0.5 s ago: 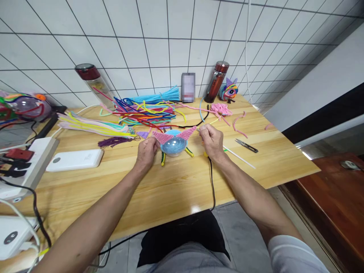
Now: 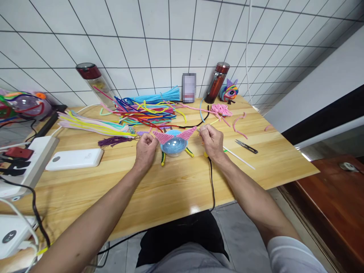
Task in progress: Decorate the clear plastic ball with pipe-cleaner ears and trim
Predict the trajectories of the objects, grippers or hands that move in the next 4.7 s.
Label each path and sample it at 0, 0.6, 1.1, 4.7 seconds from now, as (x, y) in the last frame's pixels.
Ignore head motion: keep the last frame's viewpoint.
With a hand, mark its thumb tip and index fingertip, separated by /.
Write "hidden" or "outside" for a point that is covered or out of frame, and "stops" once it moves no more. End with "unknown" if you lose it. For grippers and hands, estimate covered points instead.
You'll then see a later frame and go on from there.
right hand: (201, 126)/(202, 138) (200, 126)/(201, 138) (201, 126)/(202, 137) (192, 121)/(187, 122)

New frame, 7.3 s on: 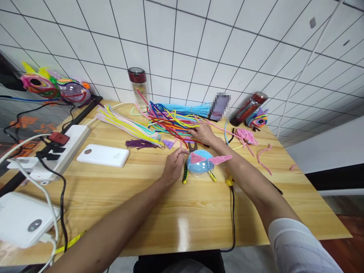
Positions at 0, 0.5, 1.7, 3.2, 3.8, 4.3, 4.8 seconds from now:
orange pipe cleaner: hidden hidden (225, 208) (230, 197) (223, 195) stops
left hand: (183, 155)/(188, 155) (183, 155)/(189, 155) (195, 167)/(194, 171) (225, 196)/(219, 205) (222, 199)/(222, 197) (218, 199)/(223, 192) (222, 199)/(226, 193)
right hand: (190, 130)/(189, 131) (202, 128)/(198, 127) (253, 210)/(245, 209) (240, 198)/(234, 199) (234, 197)/(228, 197) (232, 200)/(228, 201) (229, 199)/(225, 200)

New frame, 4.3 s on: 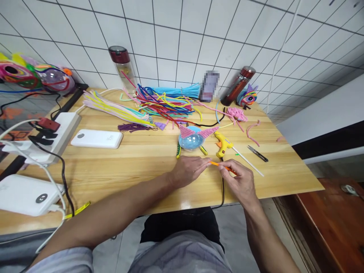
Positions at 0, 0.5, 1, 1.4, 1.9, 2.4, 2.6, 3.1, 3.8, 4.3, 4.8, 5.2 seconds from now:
orange pipe cleaner: (215, 164) (214, 161) (214, 161) (213, 158) (213, 157) (212, 156) (213, 154) (214, 154) (220, 154) (210, 153) (207, 154) (204, 152)
left hand: (208, 166)/(212, 160) (210, 164)/(214, 159) (210, 163)/(215, 160) (210, 159)/(210, 151) (209, 161)/(210, 154) (206, 157)/(208, 157) (205, 155)/(207, 155) (205, 156)/(207, 155) (214, 157)/(209, 160) (197, 157)/(198, 160) (195, 159)/(197, 161) (193, 158)/(194, 161)
right hand: (220, 165)/(216, 166) (216, 164)/(213, 164) (216, 164)/(212, 164) (216, 160)/(213, 160) (219, 158)/(216, 158) (219, 157)/(215, 157) (220, 157)/(216, 157) (225, 156)/(222, 157) (230, 154)/(227, 154) (224, 153)/(221, 155) (219, 153)/(216, 155) (214, 154)/(212, 156)

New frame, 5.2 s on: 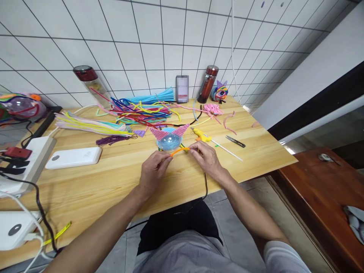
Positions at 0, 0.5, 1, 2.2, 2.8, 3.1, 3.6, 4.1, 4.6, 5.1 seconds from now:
orange pipe cleaner: (180, 149) (175, 144) (175, 147) (178, 150) (177, 152) (178, 151) (179, 150) (175, 147) (172, 146) (172, 144)
left hand: (170, 157)/(172, 159) (165, 155)/(166, 156) (165, 155)/(166, 156) (168, 157)/(169, 159) (167, 158)/(168, 160) (170, 159)/(171, 162) (169, 159)/(171, 159) (165, 155)/(167, 155) (160, 151)/(163, 149) (159, 150)/(162, 150)
right hand: (190, 149)/(189, 151) (186, 143)/(185, 145) (183, 147)/(182, 148) (185, 149)/(180, 146) (184, 149)/(180, 148) (186, 148)/(181, 147) (189, 145)/(184, 145) (185, 146)/(183, 147) stops

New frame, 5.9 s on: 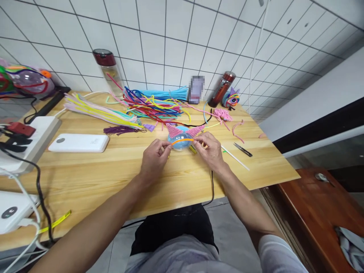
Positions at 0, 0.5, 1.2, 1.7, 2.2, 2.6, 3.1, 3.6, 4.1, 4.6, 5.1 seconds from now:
orange pipe cleaner: (182, 140) (181, 136) (183, 133) (182, 133) (182, 133) (182, 133) (182, 133) (181, 133) (181, 133) (182, 134) (186, 142)

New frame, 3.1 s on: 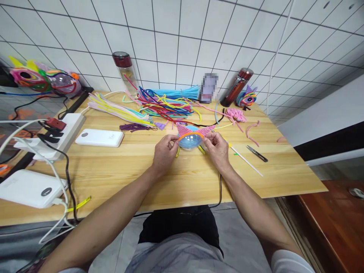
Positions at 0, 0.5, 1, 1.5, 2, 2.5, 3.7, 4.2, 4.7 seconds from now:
orange pipe cleaner: (191, 133) (190, 132) (190, 133) (191, 134) (195, 142) (206, 140) (201, 161) (204, 161) (202, 169)
left hand: (177, 142)/(179, 141) (178, 141)/(178, 141) (178, 142)/(179, 142) (178, 143)/(179, 143) (181, 148)/(182, 149) (184, 151)/(185, 146) (197, 163)/(200, 160) (198, 162)/(201, 158) (197, 170)/(199, 165)
right hand: (203, 138)/(205, 139) (203, 138)/(205, 139) (203, 138)/(205, 138) (204, 139)/(205, 138) (206, 145)/(203, 145) (204, 147)/(208, 154) (206, 162)/(202, 164) (209, 166)/(205, 165) (204, 169)/(200, 171)

